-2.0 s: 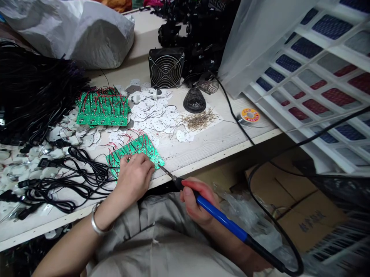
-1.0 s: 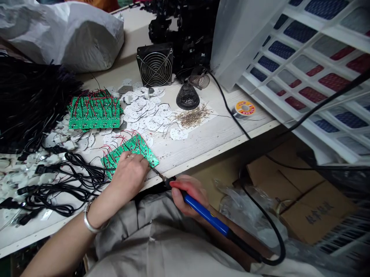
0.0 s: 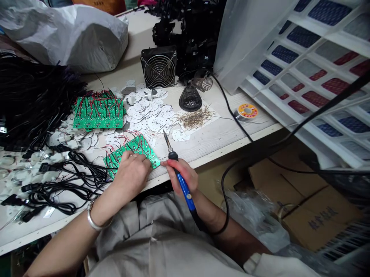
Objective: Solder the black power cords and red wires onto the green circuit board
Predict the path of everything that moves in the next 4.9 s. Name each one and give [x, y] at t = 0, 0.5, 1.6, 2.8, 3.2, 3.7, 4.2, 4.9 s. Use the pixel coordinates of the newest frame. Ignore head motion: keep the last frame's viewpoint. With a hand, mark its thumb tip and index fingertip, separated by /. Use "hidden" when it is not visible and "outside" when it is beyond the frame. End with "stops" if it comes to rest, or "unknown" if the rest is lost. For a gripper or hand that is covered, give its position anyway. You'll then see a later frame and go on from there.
blue soldering iron: [182, 183] [179, 182] [160, 186] [160, 183] stops
green circuit board with red wires: [132, 157] [130, 162] [123, 167] [128, 161] [132, 161] [127, 160] stops
black power cord: [78, 175] [59, 186] [58, 193] hidden hidden hidden hidden hidden
black power cord: hidden hidden hidden hidden hidden [25, 124] [24, 135] [71, 175]
left hand: [148, 166]/[145, 171] [127, 173]/[128, 167] [116, 192]/[112, 172] [125, 171]/[116, 174] [128, 165]/[121, 167] [48, 117]/[46, 116] [39, 123]/[35, 120] [64, 174]/[70, 163]
right hand: [168, 167]/[165, 162] [167, 168]/[162, 163] [148, 179]/[144, 170] [147, 174]/[146, 166] stops

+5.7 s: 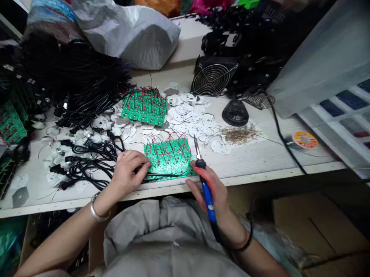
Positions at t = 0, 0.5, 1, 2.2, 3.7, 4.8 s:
blue soldering iron: [207, 193] [211, 212] [202, 205] [206, 202] [223, 189] [219, 185]
left hand: [148, 163]/[149, 165] [151, 163]/[152, 167] [151, 164]/[152, 167] [151, 164]/[152, 168] [150, 163]/[151, 168] [150, 154]/[149, 155]
right hand: [189, 180]/[192, 169] [187, 190]/[180, 185] [178, 183]/[171, 180] [182, 182]/[176, 179] [206, 171]/[206, 162] [207, 167]/[205, 161]

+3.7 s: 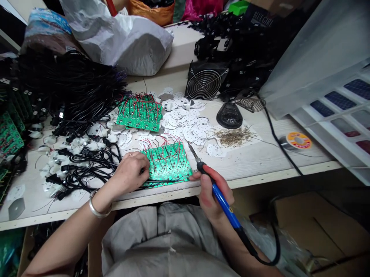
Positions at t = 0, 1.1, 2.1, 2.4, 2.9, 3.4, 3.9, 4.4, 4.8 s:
blue soldering iron: [219, 195] [213, 191] [219, 198] [224, 217] [216, 214] [187, 187] [173, 184] [175, 185] [217, 219]
left hand: [146, 169]/[147, 175] [145, 160]/[144, 162] [155, 172]/[156, 174] [155, 171]/[155, 174] [156, 169]/[156, 175] [155, 171]/[157, 172] [154, 165]/[157, 168] [154, 164]/[155, 167] [156, 167]/[157, 171]
right hand: [201, 176]/[201, 167] [202, 173]/[199, 166] [204, 177]/[200, 171] [202, 193]/[195, 187] [192, 190]/[182, 190] [171, 173]/[166, 167] [161, 165]/[162, 163] [162, 165]/[164, 164] [193, 195]/[187, 193]

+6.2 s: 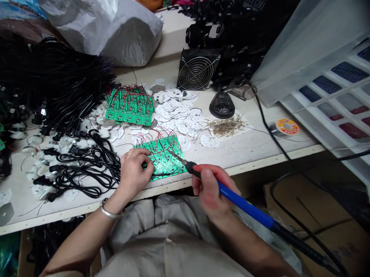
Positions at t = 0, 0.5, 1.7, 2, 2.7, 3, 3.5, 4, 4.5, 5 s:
blue soldering iron: [230, 195] [221, 193] [213, 197] [207, 197] [209, 205] [226, 196] [219, 187] [218, 187] [214, 181] [212, 179]
black power cord: hidden hidden hidden hidden hidden hidden hidden hidden [61, 111] [42, 97]
left hand: [149, 162]/[150, 167] [149, 162]/[150, 167] [151, 165]/[152, 169] [151, 164]/[152, 169] [151, 165]/[151, 169] [150, 165]/[151, 169] [149, 166]/[151, 170] [149, 166]/[151, 169] [88, 106]/[90, 107] [52, 92]/[53, 83]
right hand: [201, 168]/[191, 169] [197, 172]/[187, 172] [190, 177]/[182, 179] [183, 177]/[176, 180] [185, 181]/[178, 181] [206, 171]/[199, 166] [203, 165]/[199, 162] [202, 167]/[197, 163] [201, 167]/[200, 159] [202, 168]/[200, 161]

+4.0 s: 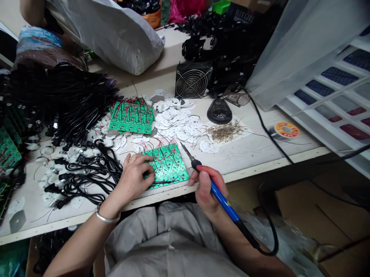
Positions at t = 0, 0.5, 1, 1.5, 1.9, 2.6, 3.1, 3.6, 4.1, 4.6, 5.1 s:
blue soldering iron: [216, 192] [213, 186] [211, 184] [213, 188] [216, 190] [224, 213] [212, 209] [204, 209] [215, 208] [212, 208] [212, 209]
black power cord: hidden [71, 123] [55, 112] [84, 170] [94, 167] [101, 167] stops
left hand: [150, 172]/[152, 175] [94, 117]/[95, 118] [63, 107]/[64, 99] [138, 166]/[142, 159] [158, 162]/[159, 162] [161, 166]/[162, 170] stops
right hand: [200, 172]/[195, 168] [199, 172]/[199, 164] [200, 173]/[198, 166] [202, 172]/[200, 164] [203, 174]/[200, 165] [201, 189]/[193, 188] [192, 187]/[186, 187] [186, 186]/[181, 185] [195, 186]/[191, 183] [193, 186]/[187, 185] [193, 187]/[187, 184]

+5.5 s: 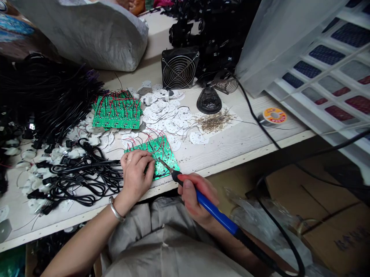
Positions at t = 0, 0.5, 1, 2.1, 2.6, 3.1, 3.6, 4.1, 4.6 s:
blue soldering iron: [205, 202] [206, 199] [203, 200] [212, 196] [208, 196] [217, 197] [213, 187] [209, 186] [208, 188]
left hand: [152, 160]/[154, 162] [152, 164]/[153, 168] [152, 161]/[152, 167] [152, 161]/[151, 165] [152, 161]/[150, 166] [153, 161]/[150, 166] [153, 161]/[149, 166] [154, 162]/[151, 167] [75, 114]/[71, 111]
right hand: [185, 181]/[179, 179] [185, 178]/[178, 180] [184, 179]/[177, 180] [191, 178]/[182, 178] [188, 177]/[180, 179] [197, 176]/[189, 173] [199, 170]/[195, 163] [195, 172]/[193, 163] [194, 171]/[192, 164]

